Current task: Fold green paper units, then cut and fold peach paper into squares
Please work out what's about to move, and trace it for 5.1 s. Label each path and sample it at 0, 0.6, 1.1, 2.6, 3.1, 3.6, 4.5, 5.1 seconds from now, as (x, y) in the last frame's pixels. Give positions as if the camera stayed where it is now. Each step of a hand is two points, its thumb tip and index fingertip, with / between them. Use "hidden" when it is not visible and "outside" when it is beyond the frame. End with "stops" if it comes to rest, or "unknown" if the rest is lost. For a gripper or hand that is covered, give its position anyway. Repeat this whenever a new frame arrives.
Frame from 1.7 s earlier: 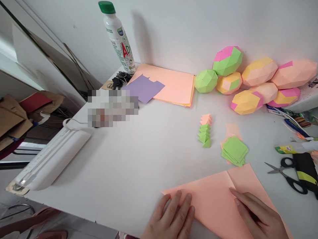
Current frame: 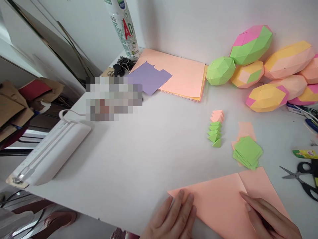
peach paper sheet: (233, 204) (232, 205) (232, 205) (232, 213) (232, 213) (236, 213) (237, 215) (239, 216)
right hand: (248, 209)/(240, 197) (248, 210)/(241, 197) (249, 209)/(241, 197) (254, 211)/(236, 185) (255, 210)/(236, 183) (251, 205)/(237, 180) (254, 204)/(236, 181) (255, 208)/(234, 182)

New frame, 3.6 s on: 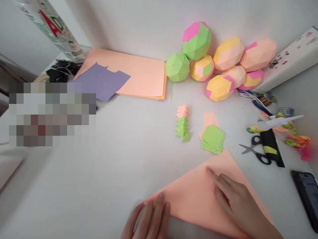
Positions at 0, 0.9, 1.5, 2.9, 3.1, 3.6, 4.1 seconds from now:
peach paper sheet: (208, 197) (209, 199) (212, 198) (218, 199) (217, 199) (223, 209) (224, 204)
left hand: (173, 238)/(169, 206) (166, 224)/(167, 206) (173, 195)/(178, 190) (179, 195)/(197, 191) (179, 195)/(199, 193) (180, 195)/(200, 193) (178, 196)/(197, 192)
right hand: (220, 185)/(207, 166) (222, 183)/(207, 167) (224, 186)/(206, 168) outside/(191, 207) outside/(215, 224) outside/(261, 227) (205, 199)/(198, 178)

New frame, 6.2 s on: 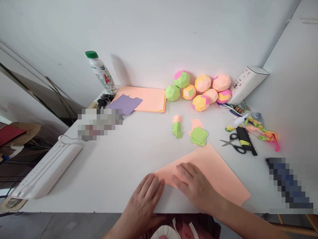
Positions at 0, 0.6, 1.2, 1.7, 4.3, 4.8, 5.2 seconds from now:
peach paper sheet: (201, 178) (203, 180) (201, 176) (195, 179) (182, 174) stops
left hand: (166, 213)/(164, 183) (154, 200)/(164, 183) (163, 204)/(165, 183) (154, 205)/(156, 177) unknown
right hand: (182, 181)/(173, 175) (173, 191)/(167, 185) (220, 211)/(213, 206) (239, 205)/(230, 198) (246, 138)/(239, 137) (249, 131)/(249, 135) (244, 127)/(251, 133)

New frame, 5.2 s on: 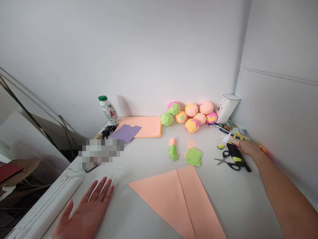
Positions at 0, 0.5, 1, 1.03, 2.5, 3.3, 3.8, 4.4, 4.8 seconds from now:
peach paper sheet: (180, 200) (180, 200) (180, 200) (180, 201) (171, 200) (176, 199) (179, 201) (181, 204) (181, 205)
thin red and white pen: hidden (239, 143) (239, 170) (235, 173) (165, 185) (186, 201) (187, 165) (185, 167) (184, 166)
left hand: (76, 198)/(96, 181) (78, 198)/(98, 181) (139, 197)/(143, 187) (142, 196)/(144, 186) (147, 191)/(138, 184) (179, 208)/(174, 181) (183, 212)/(174, 182) (182, 211)/(176, 180) (182, 211)/(176, 179)
right hand: (233, 143)/(239, 147) (236, 146)/(241, 148) (234, 166)/(232, 160) (223, 169)/(222, 166) (160, 210)/(156, 185) (181, 231)/(177, 193) (175, 162)/(177, 169) (176, 165)/(179, 168) (175, 165)/(178, 168)

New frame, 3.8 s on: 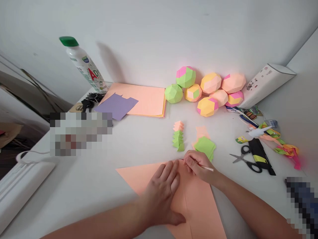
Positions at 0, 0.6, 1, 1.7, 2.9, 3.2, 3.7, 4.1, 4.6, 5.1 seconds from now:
peach paper sheet: (180, 195) (181, 197) (182, 198) (182, 199) (175, 182) stops
thin red and white pen: (200, 165) (195, 165) (196, 165) (199, 161) outside outside outside outside (221, 238) (209, 210)
left hand: (187, 219)/(177, 176) (186, 218)/(180, 174) (186, 218)/(180, 174) (186, 219)/(179, 176) (187, 229)/(175, 172) (185, 232)/(181, 183) (188, 234)/(180, 182) (189, 235)/(180, 182) (188, 236)/(180, 182) (167, 169)/(166, 154)
right hand: (183, 158)/(184, 165) (183, 160)/(187, 164) (182, 160)/(186, 165) (183, 156)/(187, 161) outside outside outside outside (200, 230)/(200, 236) (196, 196)/(186, 191)

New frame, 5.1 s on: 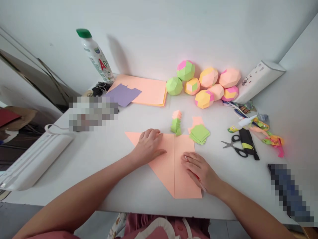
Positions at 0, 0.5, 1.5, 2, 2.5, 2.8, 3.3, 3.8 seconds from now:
peach paper sheet: (171, 161) (173, 165) (172, 170) (173, 170) (173, 170) (173, 170) (172, 172) (169, 176)
left hand: (165, 148)/(164, 137) (163, 155)/(160, 139) (162, 157)/(168, 147) (164, 177)/(170, 143) (165, 178)/(171, 143) (167, 175)/(170, 145) (163, 186)/(169, 150) (153, 154)/(150, 160)

